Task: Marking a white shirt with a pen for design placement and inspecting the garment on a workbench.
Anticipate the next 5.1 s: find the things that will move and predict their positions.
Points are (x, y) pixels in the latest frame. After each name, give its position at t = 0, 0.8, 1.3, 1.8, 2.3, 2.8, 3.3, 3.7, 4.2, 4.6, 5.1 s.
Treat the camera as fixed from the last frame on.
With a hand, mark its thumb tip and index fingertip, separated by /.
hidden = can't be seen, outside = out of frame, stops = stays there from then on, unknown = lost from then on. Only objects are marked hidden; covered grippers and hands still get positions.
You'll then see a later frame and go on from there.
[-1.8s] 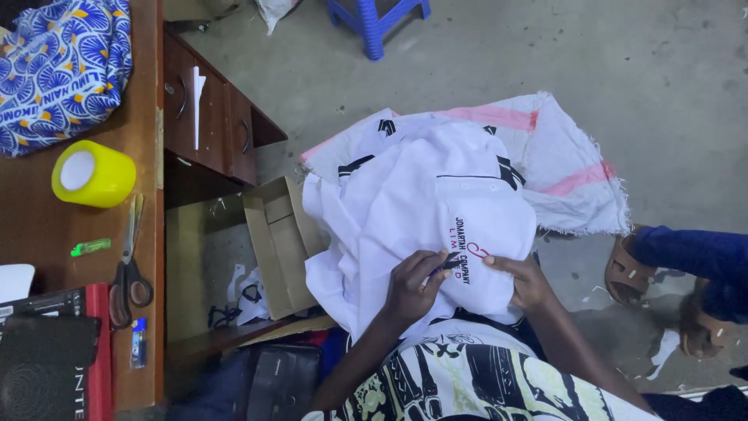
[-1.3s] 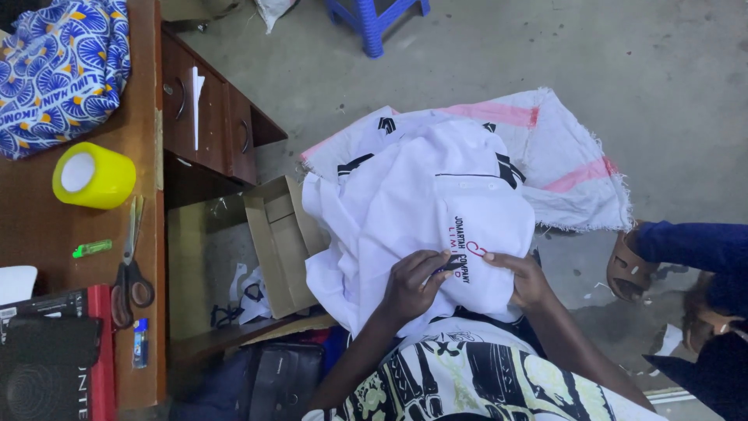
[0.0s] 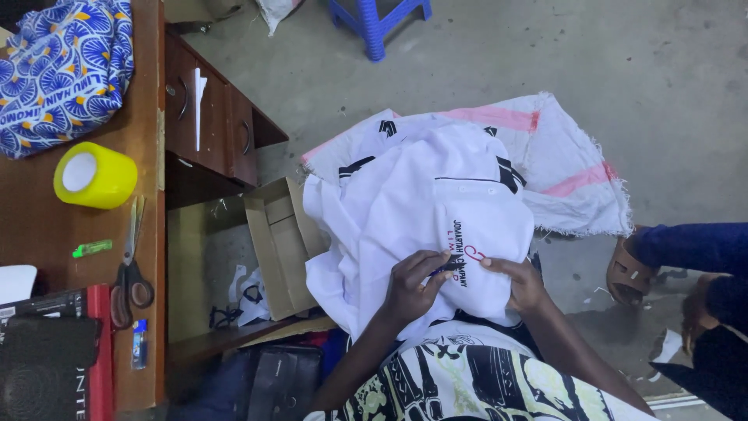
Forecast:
white polo shirt with black trim and logo pocket: (423, 229) (422, 231) (423, 232) (425, 228) (425, 231) (421, 234) (421, 233) (422, 235) (442, 246) (408, 269) (408, 261)
white polo shirt with black trim and logo: (404, 125) (404, 125) (404, 125) (404, 125) (404, 125) (404, 125) (404, 125) (404, 125) (404, 125) (404, 125) (387, 129)
small black pen-like thread snips: (450, 264) (453, 265) (450, 260) (451, 276) (451, 279) (451, 278) (450, 275) (415, 240) (380, 204) (357, 180) (354, 176)
left hand: (451, 271)/(452, 258) (452, 269)/(455, 263) (452, 266)/(454, 260) (450, 283)/(450, 271) (450, 287)/(450, 272) (449, 283)/(451, 277) (451, 281)/(451, 269) (456, 325)/(475, 326) (379, 202)/(389, 187) (360, 183)/(368, 177) (363, 161)/(362, 162)
right hand: (479, 266)/(475, 234) (479, 269)/(476, 241) (478, 270)/(474, 242) (487, 268)/(478, 250) (488, 266)/(484, 255) (483, 267)/(474, 254) (484, 267)/(474, 254) (481, 296)/(459, 268) (574, 298)/(592, 291) (410, 225)/(407, 198) (401, 246)/(398, 235)

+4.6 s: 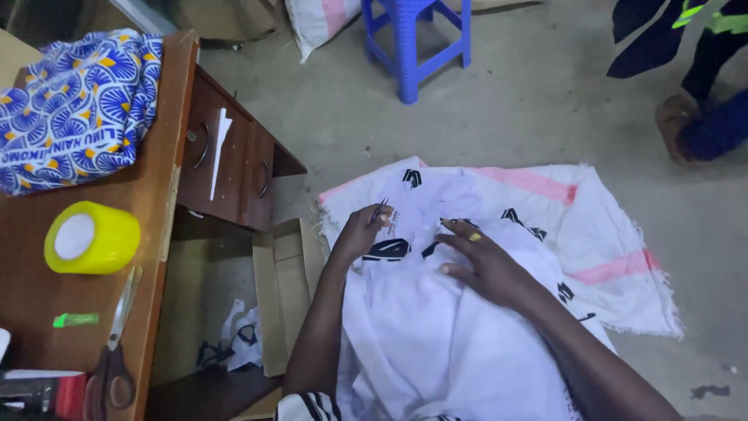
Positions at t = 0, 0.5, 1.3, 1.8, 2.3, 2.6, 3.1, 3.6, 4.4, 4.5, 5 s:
white polo shirt with black trim and logo pocket: (450, 322) (438, 304) (448, 311) (568, 293) stops
white polo shirt with black trim and logo: (442, 201) (414, 168) (422, 184) (429, 214) (429, 261) (442, 291) (472, 373) (469, 269) (480, 267) (475, 266) (462, 256)
small black pen-like thread snips: (380, 213) (376, 208) (372, 201) (459, 308) (443, 311) (398, 301) (419, 282) (441, 263) (416, 248) (429, 238) (463, 270)
left hand: (383, 215)/(391, 210) (383, 191)/(381, 191) (390, 171)/(394, 167) (465, 306)/(484, 308) (469, 348)/(452, 274) (417, 287)/(416, 270) (340, 254)/(330, 241) (452, 253)/(448, 238) (434, 242)/(412, 213) (442, 240)/(423, 210) (465, 281)/(457, 257)
right hand: (436, 263)/(432, 235) (424, 282)/(420, 270) (421, 268)/(418, 264) (478, 222)/(469, 223) (470, 241)/(458, 250) (474, 230)/(482, 190) (490, 359)/(505, 345) (524, 270)/(519, 271) (477, 273)/(465, 262) (448, 301)/(458, 275) (479, 249)/(481, 245)

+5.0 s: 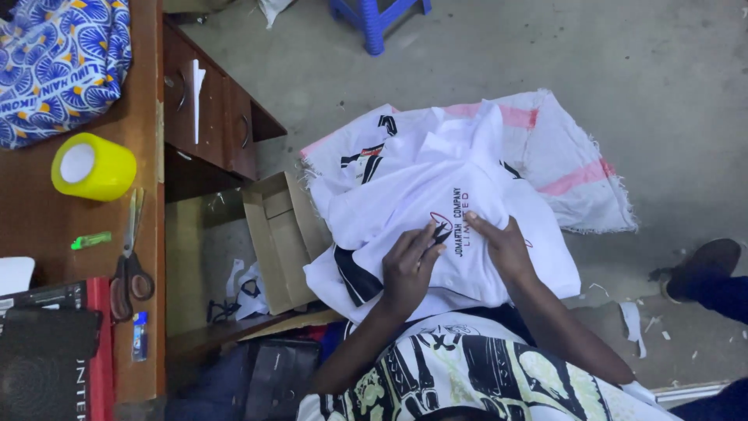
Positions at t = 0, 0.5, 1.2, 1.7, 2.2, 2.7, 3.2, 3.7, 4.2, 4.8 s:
small black pen-like thread snips: (441, 235) (458, 264) (459, 263) (452, 261) stops
left hand: (444, 247)/(435, 222) (464, 276)/(457, 254) (462, 273)/(459, 258) (456, 270)/(450, 257) (455, 273)/(449, 255) (452, 275)/(448, 257) stops
right hand: (457, 213)/(461, 209) (455, 222)/(465, 213) (459, 221)/(458, 219) (452, 221)/(458, 222) (457, 225)/(462, 216) (455, 227)/(465, 211) (456, 229)/(464, 212) (453, 228)/(468, 211) (456, 231)/(463, 220) (450, 227)/(464, 225)

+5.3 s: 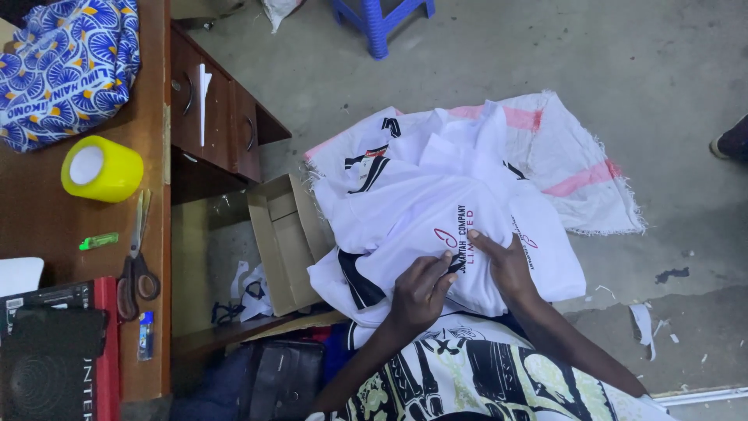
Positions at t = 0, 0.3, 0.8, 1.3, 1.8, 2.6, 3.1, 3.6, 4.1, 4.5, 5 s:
small black pen-like thread snips: (455, 264) (440, 259) (448, 261) (446, 260) (443, 261) (429, 255) (432, 255) (445, 258) (446, 253) (446, 251) (448, 260)
left hand: (454, 275)/(453, 253) (440, 266)/(441, 248) (450, 270)/(446, 252) (448, 270)/(443, 249) (451, 260)/(450, 251) (428, 270)/(415, 237) (425, 268)/(423, 245) (440, 266)/(442, 239) (433, 262)/(445, 243) (439, 261)/(447, 239) (441, 269)/(448, 243)
right hand: (457, 230)/(468, 224) (458, 232)/(469, 224) (462, 233)/(465, 220) (467, 235)/(473, 229) (451, 242)/(460, 230) (481, 254)/(474, 237) (480, 252)/(477, 236) (467, 229)/(467, 221) (459, 233)/(466, 227) (461, 236)/(472, 230) (460, 228)/(464, 231)

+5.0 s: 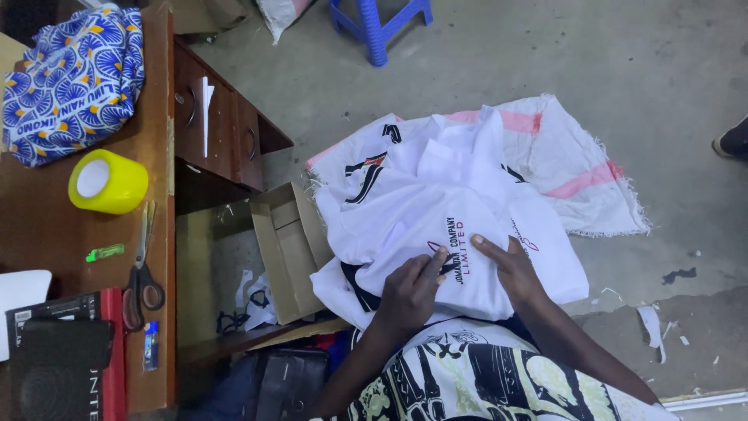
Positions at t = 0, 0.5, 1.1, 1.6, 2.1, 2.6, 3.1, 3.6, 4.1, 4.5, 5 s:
small black pen-like thread snips: (448, 264) (461, 276) (457, 272) (460, 273) (459, 275) (460, 272) (453, 273) (453, 269) stops
left hand: (441, 274)/(446, 247) (455, 287)/(459, 259) (446, 282)/(458, 262) (450, 282)/(460, 261) (453, 285)/(458, 258) (448, 281)/(461, 260) (445, 281)/(456, 259) (439, 279)/(452, 258) (449, 279)/(455, 251) stops
right hand: (457, 232)/(462, 234) (450, 230)/(458, 243) (457, 234)/(465, 250) (457, 232)/(467, 252) (455, 234)/(465, 256) (454, 236)/(464, 257) (453, 238)/(462, 257) (452, 242)/(463, 257) (453, 243)/(463, 255) stops

